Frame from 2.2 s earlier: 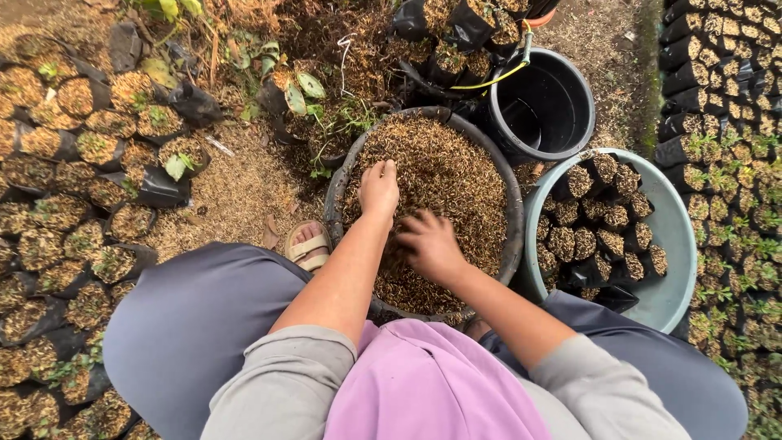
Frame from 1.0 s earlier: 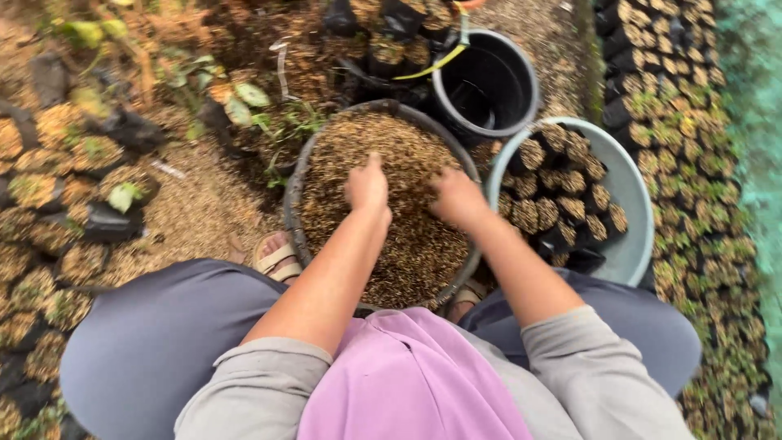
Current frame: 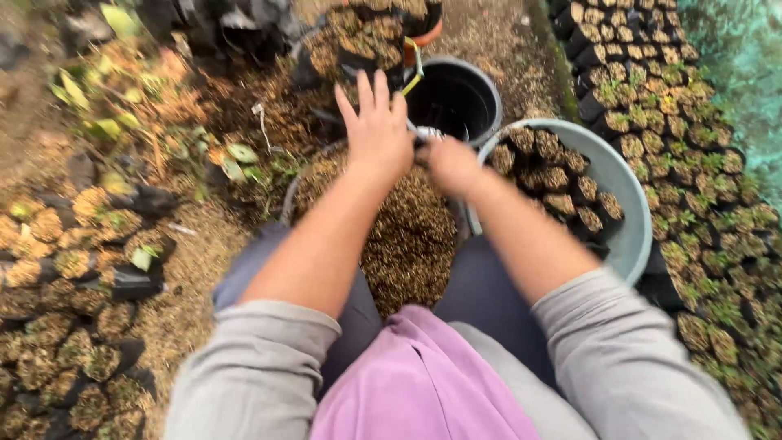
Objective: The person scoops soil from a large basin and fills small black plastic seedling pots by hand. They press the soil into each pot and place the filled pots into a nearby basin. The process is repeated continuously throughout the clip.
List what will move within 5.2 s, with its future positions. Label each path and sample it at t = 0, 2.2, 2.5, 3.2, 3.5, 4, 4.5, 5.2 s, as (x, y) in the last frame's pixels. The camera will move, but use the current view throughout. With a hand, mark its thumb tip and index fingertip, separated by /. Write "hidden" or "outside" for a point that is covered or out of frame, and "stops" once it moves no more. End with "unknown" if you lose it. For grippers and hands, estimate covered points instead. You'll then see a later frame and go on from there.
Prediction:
flat stack of black plastic seedling bags: (581, 256) (581, 256) (581, 256) (581, 256) (581, 256) hidden hidden (494, 123)
left hand: (409, 134)/(392, 93) (372, 189)/(352, 167) (372, 194)/(351, 168) (368, 202)/(347, 170) (378, 198)/(357, 166) (376, 193)/(354, 172) (370, 192)/(350, 165) (404, 127)/(391, 142)

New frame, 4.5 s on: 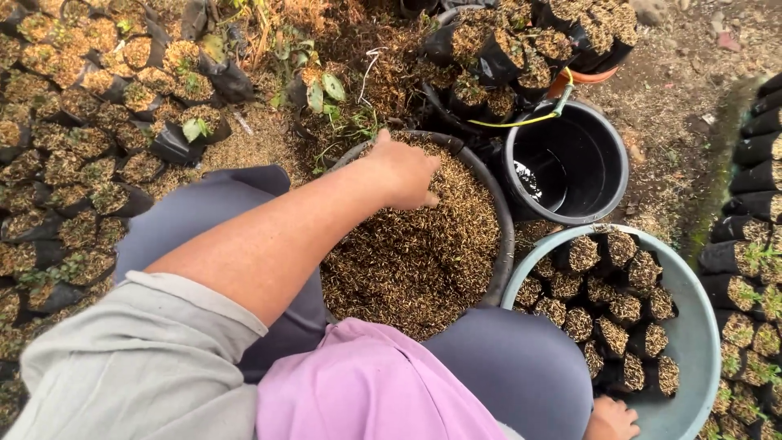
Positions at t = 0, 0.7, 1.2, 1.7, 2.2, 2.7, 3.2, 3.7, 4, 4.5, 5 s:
flat stack of black plastic seedling bags: hidden (615, 218) (490, 182) (489, 197) (487, 198) (489, 196) (484, 196) (483, 196) (475, 199) (472, 199) (481, 196)
left hand: (436, 203)/(435, 163) (514, 162)/(490, 166) (482, 167)/(470, 171) (491, 186)/(489, 181) (494, 181)/(481, 184) (502, 170)/(488, 179) (501, 168)/(486, 177) (498, 177)/(485, 181) (488, 189)/(478, 188) (482, 196)/(476, 193) (480, 186)/(471, 180)
right hand: (578, 384)/(601, 398) (642, 235)/(653, 221) (517, 186)/(534, 169) (489, 196)/(501, 173) (497, 192)/(494, 174) (513, 186)/(501, 174) (509, 188)/(496, 173) (505, 191)/(495, 173) (491, 199)/(489, 177) (482, 202)/(488, 179) (494, 191)/(493, 182)

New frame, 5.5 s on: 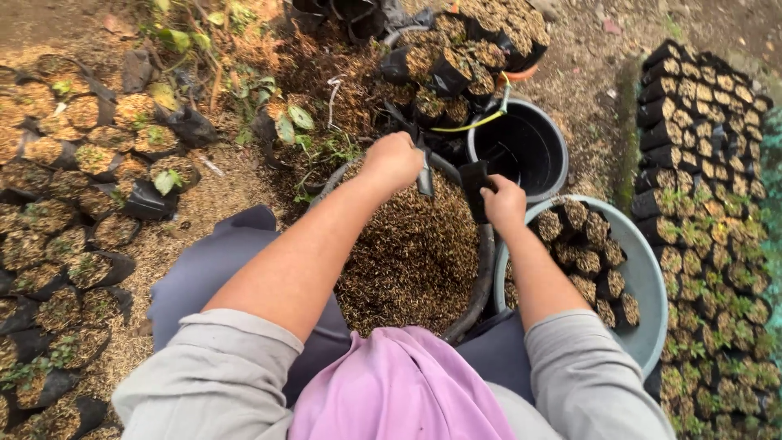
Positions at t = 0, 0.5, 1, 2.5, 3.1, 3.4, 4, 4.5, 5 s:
flat stack of black plastic seedling bags: (475, 189) hidden hidden hidden hidden hidden hidden hidden (457, 201)
small black plastic seedling bag: (422, 171) (429, 175) (457, 193) (436, 195) (439, 206) (439, 200) (432, 206) (433, 184) (446, 176)
left hand: (415, 154)/(412, 154) (418, 154)/(413, 162) (460, 177)/(441, 179) (422, 188)/(423, 179) (424, 205)/(439, 181) (425, 205)/(430, 202) (417, 210)/(421, 204) (409, 185)/(411, 178) (417, 180)/(425, 177)
right hand: (479, 185)/(485, 170) (444, 179)/(441, 166) (458, 194)/(459, 191) (447, 196)/(452, 198) (443, 195)/(448, 185) (449, 193)/(454, 185) (447, 206)/(438, 200) (445, 216)/(449, 196) (391, 307)/(370, 279)

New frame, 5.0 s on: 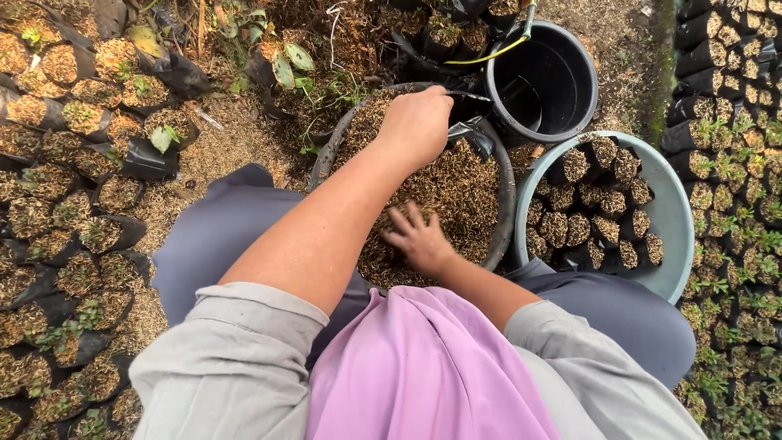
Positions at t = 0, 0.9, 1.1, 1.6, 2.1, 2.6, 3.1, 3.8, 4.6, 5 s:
small black plastic seedling bag: (464, 114) (461, 157) (459, 157) (462, 158) (471, 156) (468, 145) (442, 156) (461, 176) (420, 193) (415, 198)
left hand: (432, 120)/(440, 116) (434, 164)/(433, 156) (433, 166)/(435, 152) (437, 168)/(446, 141) (444, 173)/(449, 148) (447, 170)/(457, 155) (421, 174)/(437, 145) (446, 194)/(449, 178) (417, 202)/(412, 185) (403, 209)/(396, 185)
right hand: (407, 257)/(384, 229) (484, 148)/(478, 127) (476, 146)/(465, 136) (461, 159)/(470, 128) (477, 166)/(479, 129) (464, 160)/(469, 127) (439, 163)/(440, 145) (452, 187)/(471, 161) (398, 286)/(395, 275) (393, 296)/(392, 291)

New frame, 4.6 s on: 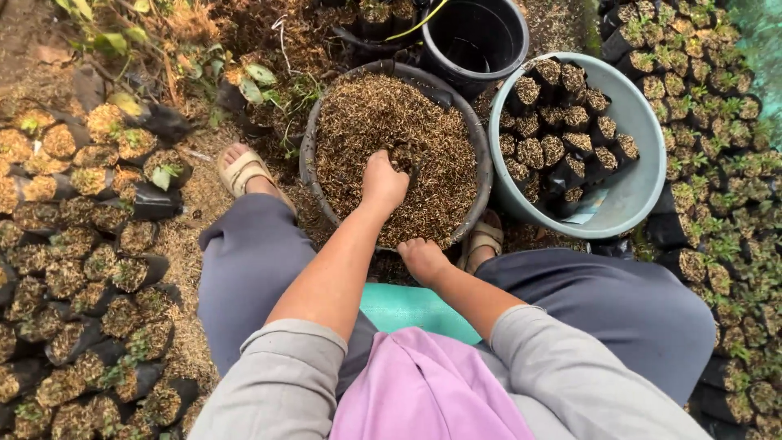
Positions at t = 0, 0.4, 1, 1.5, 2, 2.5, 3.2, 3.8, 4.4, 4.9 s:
small black plastic seedling bag: (400, 165) (396, 171) (397, 205) (373, 196) (389, 216) (424, 221) (394, 222) (398, 218) (411, 202) (403, 208)
left hand: (399, 173)/(390, 160) (389, 184)/(376, 167) (388, 214)/(371, 189) (364, 202)/(355, 180) (377, 220)/(377, 199) (410, 233)/(419, 210) (381, 232)/(375, 204) (385, 229)/(377, 201) (403, 218)/(400, 192) (397, 226)/(394, 195)
right hand: (408, 258)/(402, 249) (406, 270)/(404, 266) (393, 321)/(396, 322) (386, 283)/(390, 287) (418, 233)/(417, 230) (422, 227)/(428, 206) (425, 223)/(451, 209) (416, 219)/(419, 201) (417, 194)/(412, 173) (412, 214)/(412, 182)

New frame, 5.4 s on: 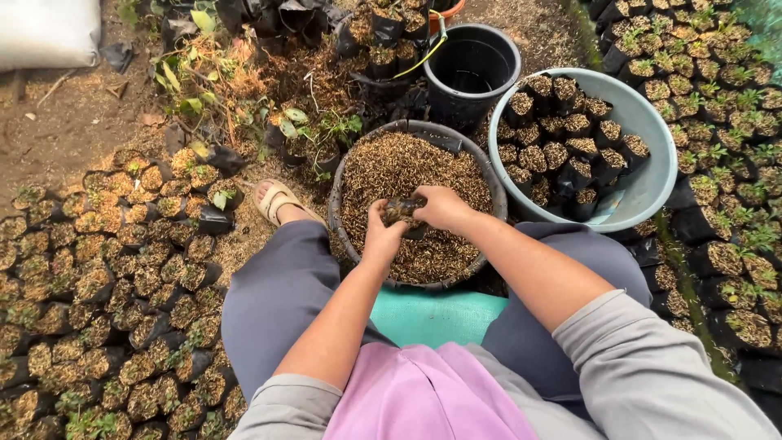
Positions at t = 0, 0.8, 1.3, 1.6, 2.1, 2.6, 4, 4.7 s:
small black plastic seedling bag: (402, 214) (409, 222) (402, 218) (407, 222) (418, 219) (414, 228) (415, 223) (396, 211)
left hand: (403, 224)/(387, 201) (410, 222)/(395, 203) (402, 208)/(395, 205) (407, 213)/(396, 206) (412, 223)/(402, 211) (410, 228)/(411, 215) (418, 234)/(404, 210) (365, 205)/(384, 206)
right hand: (417, 217)/(414, 202) (415, 199)/(412, 184) (431, 221)/(457, 196) (429, 268)/(417, 245) (433, 219)/(421, 201) (433, 212)/(409, 198) (428, 220)/(422, 203) (455, 200)/(460, 194)

